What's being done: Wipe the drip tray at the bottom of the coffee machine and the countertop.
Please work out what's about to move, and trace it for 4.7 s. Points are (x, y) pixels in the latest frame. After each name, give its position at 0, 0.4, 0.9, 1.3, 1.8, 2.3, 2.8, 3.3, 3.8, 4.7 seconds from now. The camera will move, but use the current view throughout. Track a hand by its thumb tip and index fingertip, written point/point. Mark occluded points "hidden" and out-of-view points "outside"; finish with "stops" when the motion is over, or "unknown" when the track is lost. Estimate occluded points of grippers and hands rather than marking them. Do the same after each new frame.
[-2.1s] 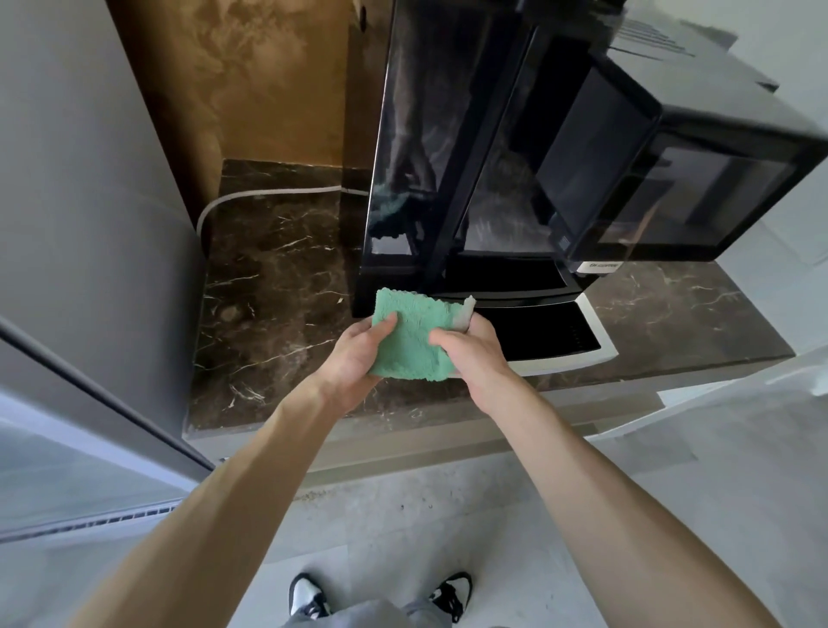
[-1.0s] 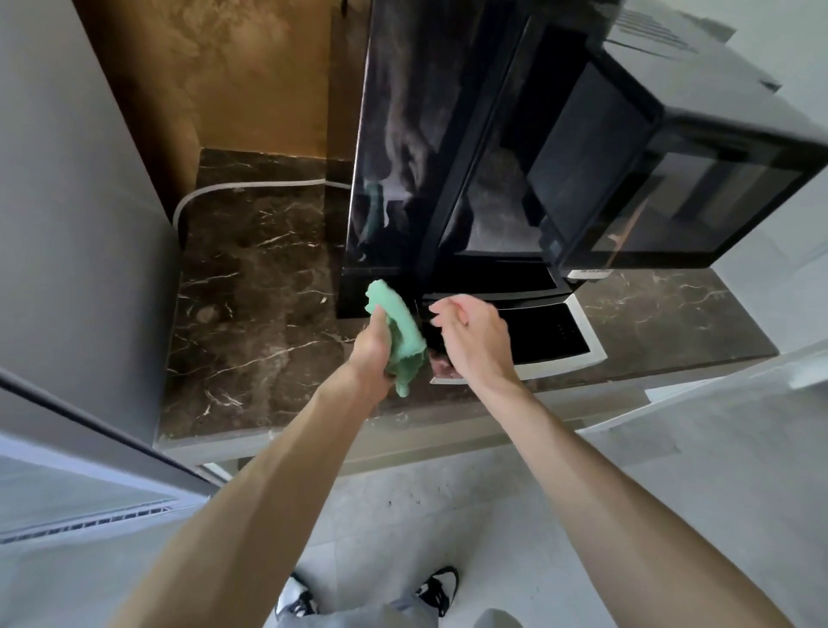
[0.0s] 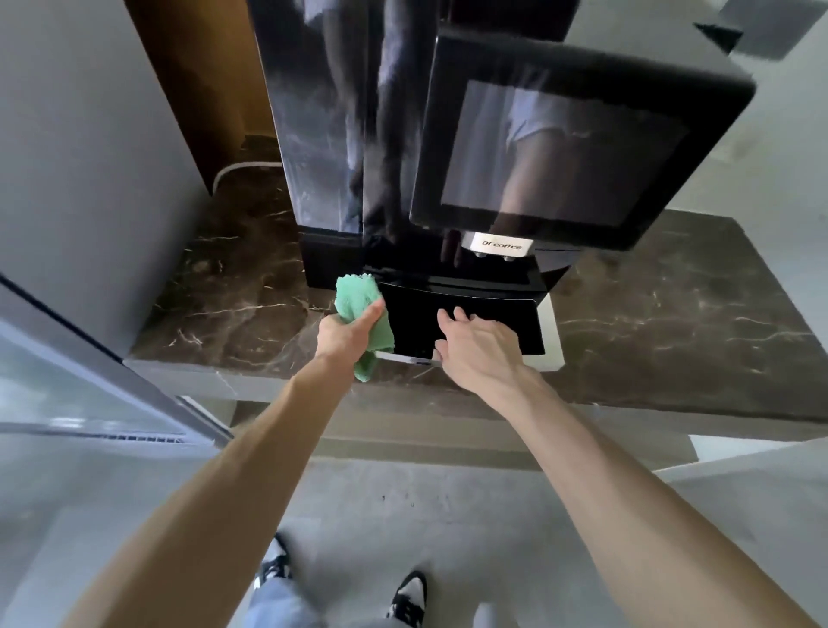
green cleaning cloth: (364, 317) (367, 344) (385, 380) (384, 366) (322, 332) (306, 302) (344, 317) (332, 331) (372, 374) (398, 378)
left hand: (381, 298)/(369, 320) (383, 328)/(382, 349) (399, 361)/(393, 376) (344, 341)/(383, 347) (306, 321)/(328, 335) (321, 330)/(325, 311) (355, 351)/(367, 325) (320, 351)/(329, 315) (368, 368)/(378, 336) (417, 405)/(401, 375)
right hand: (439, 337)/(444, 303) (446, 339)/(444, 307) (455, 330)/(455, 331) (441, 317)/(441, 307) (419, 315)/(439, 312) (423, 322)/(436, 305) (424, 324)/(438, 313) (432, 333)/(442, 314) (514, 345)/(498, 318) (582, 340)/(557, 325)

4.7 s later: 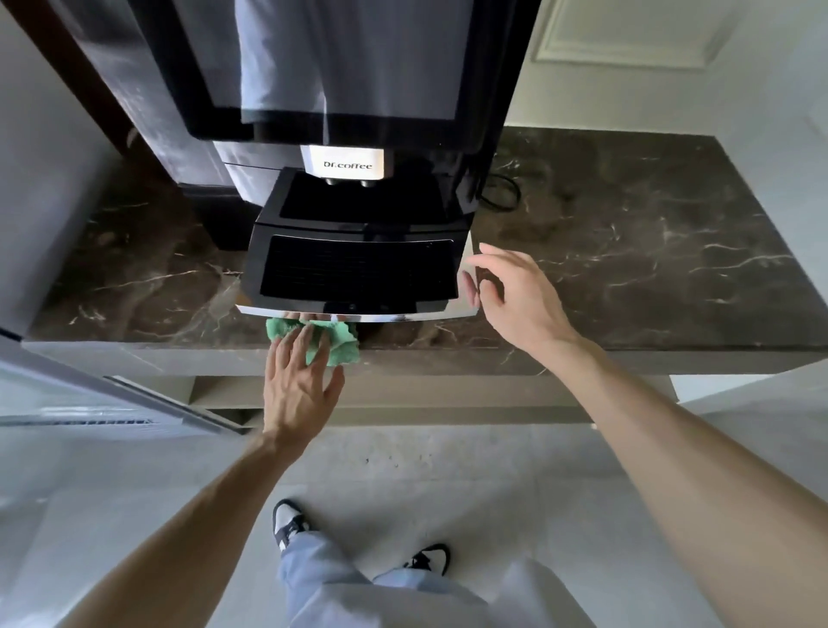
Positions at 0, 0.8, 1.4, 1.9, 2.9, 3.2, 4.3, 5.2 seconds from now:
green cleaning cloth: (314, 339) (442, 337) (492, 282) (494, 257) (487, 160) (498, 184) (463, 342) (519, 315)
left hand: (336, 366)/(321, 336) (444, 375)/(440, 336) (521, 313)/(491, 288) (526, 280)/(492, 251) (513, 174)/(482, 154) (523, 205)/(496, 182) (422, 346)/(445, 327) (289, 248)/(302, 244)
right hand: (498, 280)/(473, 266) (550, 335)/(528, 323) (569, 276)/(545, 271) (561, 235)/(536, 237) (581, 192)/(556, 196) (566, 193)/(542, 196) (488, 339)/(459, 321) (530, 310)/(492, 289)

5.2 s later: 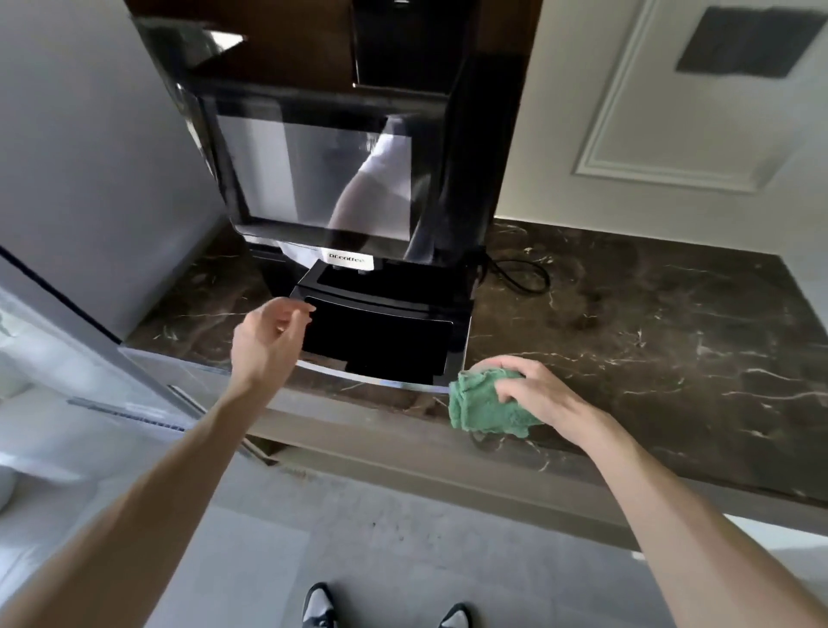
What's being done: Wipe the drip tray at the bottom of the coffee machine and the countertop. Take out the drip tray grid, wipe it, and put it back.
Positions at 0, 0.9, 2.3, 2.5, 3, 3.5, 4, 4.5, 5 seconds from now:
green cleaning cloth: (490, 401) (418, 396) (418, 421) (418, 421) (413, 431) (407, 420) (340, 386) (317, 334) (226, 283)
black drip tray grid with silver rim: (378, 344) (359, 333) (366, 350) (362, 347) (360, 352) (347, 340) (285, 323) (228, 321) (164, 318)
black plastic drip tray: (386, 309) (373, 306) (378, 323) (374, 325) (369, 339) stops
left hand: (301, 310)/(315, 307) (271, 321)/(284, 329) (271, 331)/(276, 344) (264, 331)/(279, 334) (257, 358)/(277, 328) (260, 360)/(264, 313) (182, 317)/(178, 310) (116, 298)/(108, 319) (49, 313)/(71, 345)
right hand: (500, 398)/(471, 372) (420, 396)/(422, 373) (420, 418)/(424, 396) (418, 419)/(422, 390) (417, 425)/(409, 407) (412, 418)/(419, 422) (354, 379)/(356, 391) (323, 337)/(325, 315) (225, 283)/(239, 250)

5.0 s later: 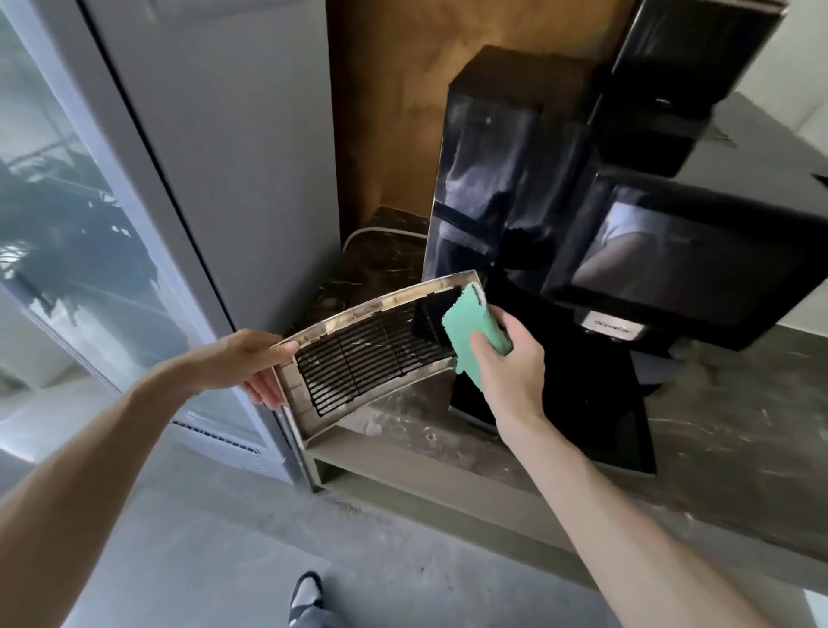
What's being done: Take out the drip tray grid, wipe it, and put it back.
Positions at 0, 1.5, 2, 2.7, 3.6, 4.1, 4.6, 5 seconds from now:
green cleaning cloth: (474, 333) (365, 311) (310, 358) (322, 402) (343, 341) (306, 369) (330, 343) (346, 303)
black drip tray grid with silver rim: (376, 354) (322, 343) (326, 341) (313, 326) (311, 326) (320, 322) stops
left hand: (304, 343)/(288, 371) (272, 357)/(275, 382) (268, 364)/(274, 387) (262, 368)/(278, 382) (284, 370)/(277, 337) (302, 398)/(316, 328) (303, 396)/(318, 327) (307, 389)/(321, 324)
right hand: (479, 334)/(487, 302) (362, 325)/(371, 307) (325, 359)/(311, 352) (328, 402)/(329, 411) (329, 369)/(346, 335) (307, 364)/(327, 358) (347, 344)/(352, 324) (359, 304)/(365, 283)

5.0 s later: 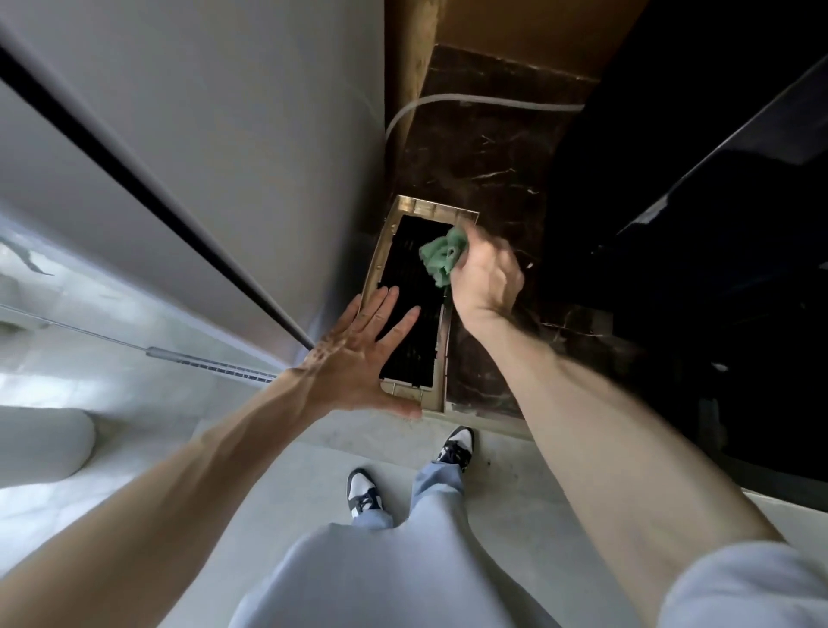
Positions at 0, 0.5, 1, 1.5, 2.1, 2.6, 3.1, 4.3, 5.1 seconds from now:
green cleaning cloth: (442, 255) (421, 255) (426, 361) (428, 236) (400, 353) (448, 248) (420, 218) (417, 385) (796, 399)
black drip tray grid with silver rim: (418, 300) (416, 301) (424, 308) (429, 319) (433, 307) (433, 317) (432, 316) (432, 307) (445, 322)
left hand: (423, 410)/(416, 299) (419, 411)/(414, 299) (407, 418)/(404, 341) (415, 415)/(379, 297) (414, 418)/(378, 299) (413, 419)/(378, 300) (410, 416)/(376, 298) (408, 422)/(380, 301) (663, 391)/(651, 412)
right hand: (464, 256)/(468, 218) (433, 251)/(432, 220) (445, 367)/(440, 347) (451, 246)/(446, 206) (425, 358)/(403, 333) (452, 257)/(455, 226) (436, 229)/(416, 202) (426, 378)/(404, 367) outside/(824, 385)

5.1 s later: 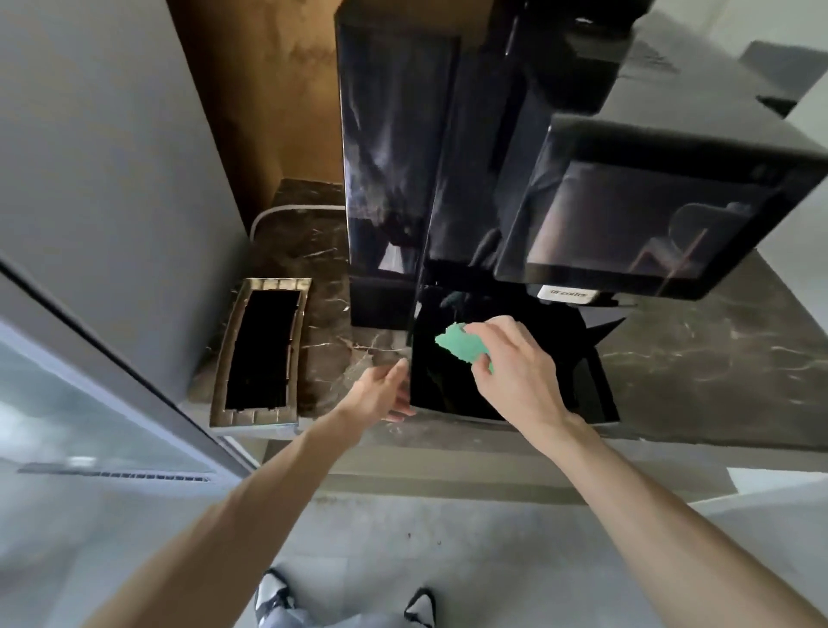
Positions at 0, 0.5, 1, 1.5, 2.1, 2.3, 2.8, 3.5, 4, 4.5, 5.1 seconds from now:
green cleaning cloth: (462, 343) (427, 352) (497, 375) (426, 366) (429, 378) (433, 401) (539, 411) (564, 353) (562, 377) (554, 379) (480, 385)
left hand: (402, 362)/(413, 385) (407, 365)/(411, 375) (409, 363)/(417, 371) (408, 365)/(418, 377) (408, 370)/(421, 384) (414, 364)/(419, 387) (414, 361)/(411, 365) (489, 389)/(468, 366) (517, 411)/(462, 360) (507, 403)/(465, 357) (413, 376)/(410, 357)
right hand: (486, 358)/(471, 330) (454, 363)/(432, 348) (519, 368)/(513, 364) (445, 367)/(422, 348) (446, 380)/(422, 362) (457, 394)/(424, 387) (571, 398)/(531, 403) (593, 358)/(577, 340) (593, 378)/(586, 366) (585, 379)/(584, 368) (506, 385)/(490, 375)

